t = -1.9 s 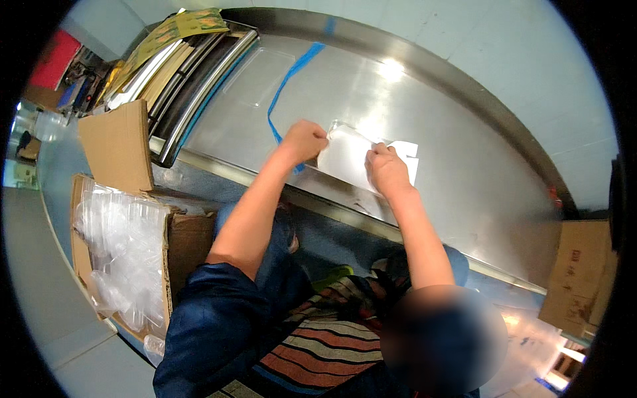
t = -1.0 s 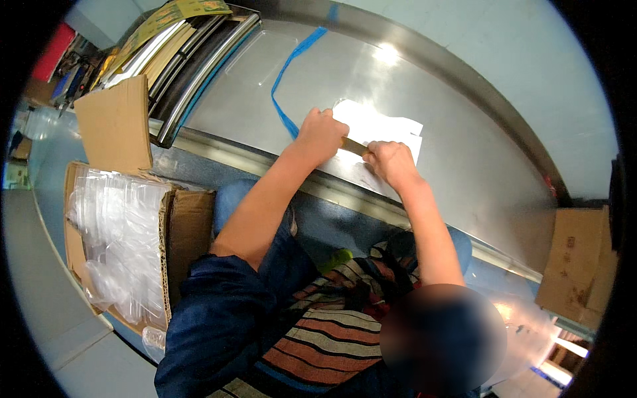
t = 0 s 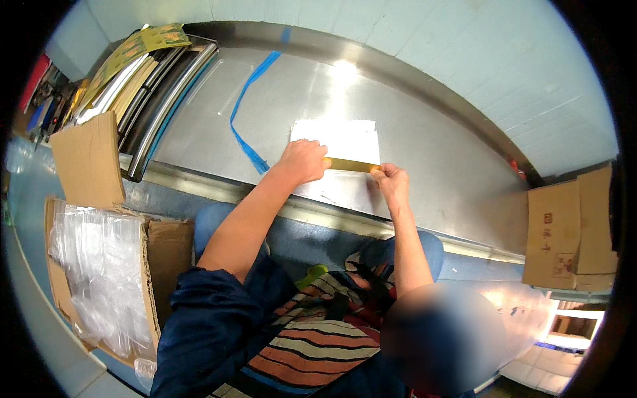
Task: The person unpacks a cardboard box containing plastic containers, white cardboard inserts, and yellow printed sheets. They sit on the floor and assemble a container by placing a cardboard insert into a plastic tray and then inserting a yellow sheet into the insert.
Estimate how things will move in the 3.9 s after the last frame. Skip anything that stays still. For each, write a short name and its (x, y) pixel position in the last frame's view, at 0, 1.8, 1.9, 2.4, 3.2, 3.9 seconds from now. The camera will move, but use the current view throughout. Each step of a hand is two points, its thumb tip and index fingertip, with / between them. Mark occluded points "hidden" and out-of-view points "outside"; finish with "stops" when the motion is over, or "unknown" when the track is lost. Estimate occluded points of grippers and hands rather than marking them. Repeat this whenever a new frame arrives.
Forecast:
left hand: (325, 161)/(319, 157) (291, 168)/(312, 145) (284, 164)/(303, 139) (285, 163)/(291, 157) (297, 154)/(296, 152) (287, 161)/(302, 145)
right hand: (374, 170)/(374, 171) (369, 159)/(371, 156) (369, 160)/(371, 156) (365, 168)/(367, 158) (367, 169)/(366, 156) (292, 164)/(296, 158)

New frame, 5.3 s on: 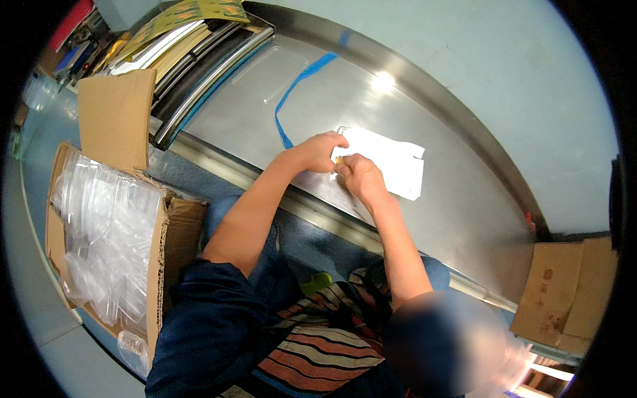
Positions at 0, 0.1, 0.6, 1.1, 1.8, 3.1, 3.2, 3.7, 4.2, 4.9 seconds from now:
white cardboard insert with gold backing: (380, 162) (381, 162) (385, 165) (385, 166) (383, 162) (384, 154) (384, 153) (383, 155) (383, 152) (384, 145)
left hand: (333, 165)/(347, 144) (335, 151)/(338, 131) (338, 157)/(334, 152) (336, 159)/(339, 152) (339, 164)/(340, 160) (396, 191)/(399, 179) (396, 191)/(398, 177) (419, 185)/(397, 178) (404, 177)/(400, 179) (400, 167)/(397, 169)
right hand: (342, 165)/(344, 165) (345, 164)/(347, 165) (348, 165)/(352, 167) (347, 164)/(352, 168) (377, 165)/(383, 154) (417, 179)/(411, 190) (416, 179)/(412, 191) (413, 185)/(409, 192) (401, 185)/(396, 187) (392, 190)/(389, 187)

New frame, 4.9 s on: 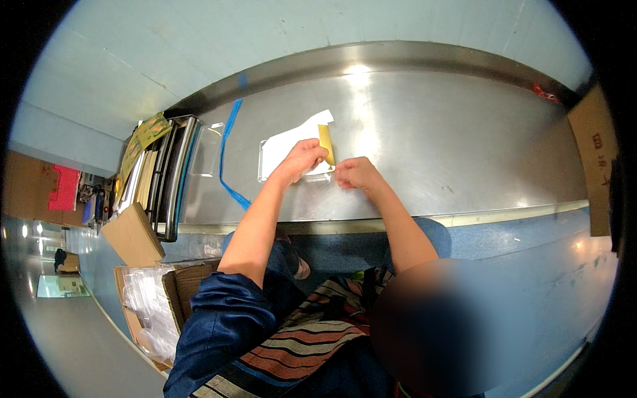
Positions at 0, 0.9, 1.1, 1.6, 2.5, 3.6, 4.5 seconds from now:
clear plastic tray: (298, 159) (289, 159) (288, 159) (280, 164) (266, 168) (250, 177) (241, 177)
left hand: (326, 152)/(325, 156) (334, 177)/(330, 167) (336, 176)/(328, 167) (327, 181)/(326, 170) (261, 158)/(267, 162) (272, 179)/(263, 153) (287, 167)/(282, 149)
right hand: (336, 175)/(334, 174) (342, 174)/(338, 172) (344, 177)/(337, 173) (342, 137)/(336, 158) (354, 151)/(351, 156) (334, 163)/(339, 146) (311, 153)/(296, 125)

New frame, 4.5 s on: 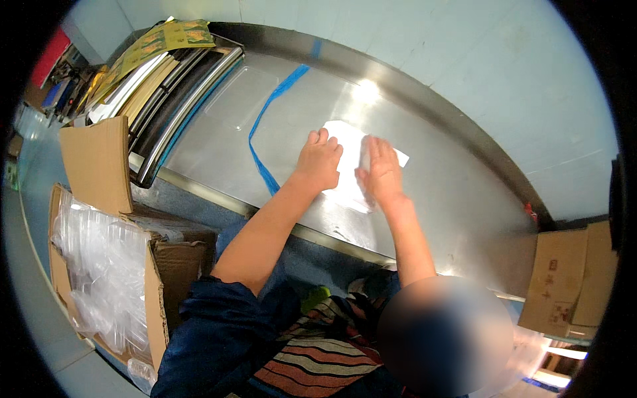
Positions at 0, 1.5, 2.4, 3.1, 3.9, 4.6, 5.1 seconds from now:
white cardboard insert with gold backing: (351, 162) (338, 181) (340, 189) (350, 182) (343, 185) stops
clear plastic tray: (345, 177) (345, 177) (333, 201) (340, 192) (332, 192) (346, 204) (349, 194)
left hand: (335, 172)/(339, 151) (321, 151)/(323, 151) (317, 212)/(314, 209) (321, 200)/(322, 202) (325, 214)/(329, 194) (365, 202)/(366, 192) (356, 206)/(380, 193)
right hand: (365, 171)/(371, 138) (359, 170)/(359, 168) (356, 165)/(361, 168) (362, 159)/(366, 156) (346, 204)/(349, 188) (403, 213)/(405, 204) (394, 185)/(389, 188)

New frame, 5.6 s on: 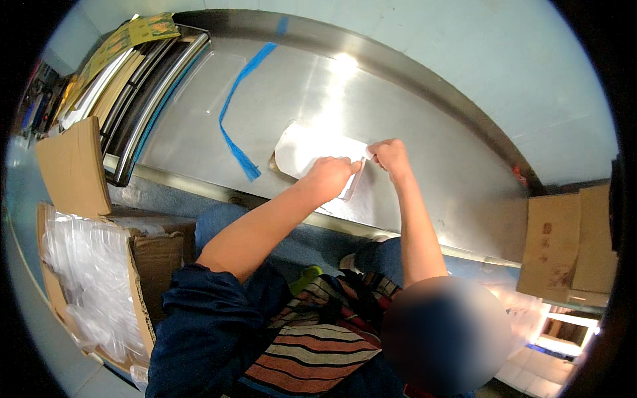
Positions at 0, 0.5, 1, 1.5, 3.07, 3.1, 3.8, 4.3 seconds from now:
left hand: (343, 175)/(360, 161) (347, 171)/(359, 160) (345, 178)/(352, 175) (318, 135)/(321, 128) (282, 163)/(274, 156) (283, 161)/(275, 153) (330, 134)/(339, 120) (355, 155)/(353, 154)
right hand: (373, 149)/(375, 157) (371, 150)/(372, 156) (367, 162)/(375, 161) (351, 157)/(349, 147) (288, 184)/(286, 181) (288, 186)/(285, 181) (377, 185)/(378, 177) (355, 190)/(351, 185)

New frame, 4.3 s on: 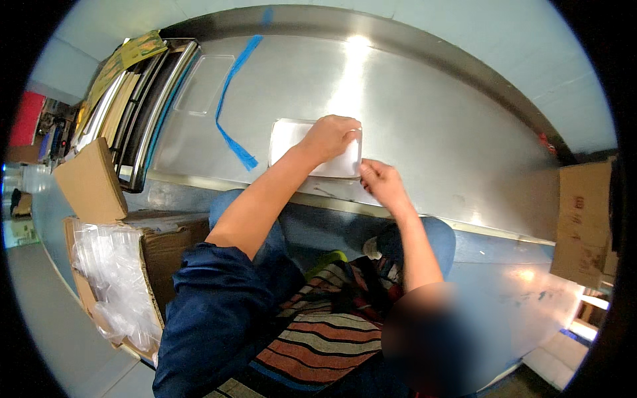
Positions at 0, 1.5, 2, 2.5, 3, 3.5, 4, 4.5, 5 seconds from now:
white cardboard insert with gold backing: (315, 148) (323, 156) (317, 160) (322, 160) (323, 159) (325, 157) (322, 156) (314, 162) (316, 158)
clear plastic tray: (315, 150) (323, 158) (317, 162) (322, 162) (323, 161) (326, 159) (323, 159) (313, 166) (317, 160)
left hand: (356, 130)/(354, 130) (351, 129)/(352, 116) (359, 141)/(355, 132) (355, 135)/(355, 130) (355, 136)/(357, 129) (344, 135)/(345, 123) (281, 135)/(283, 131) (274, 135)/(267, 133) (270, 146)/(267, 150)
right hand: (360, 167)/(356, 163) (357, 142)/(365, 129) (358, 147)/(357, 137) (361, 146)/(363, 139) (361, 144)/(362, 131) (361, 131)/(367, 130) (363, 134)/(368, 132) (359, 143)/(367, 142) (361, 169)/(370, 168)

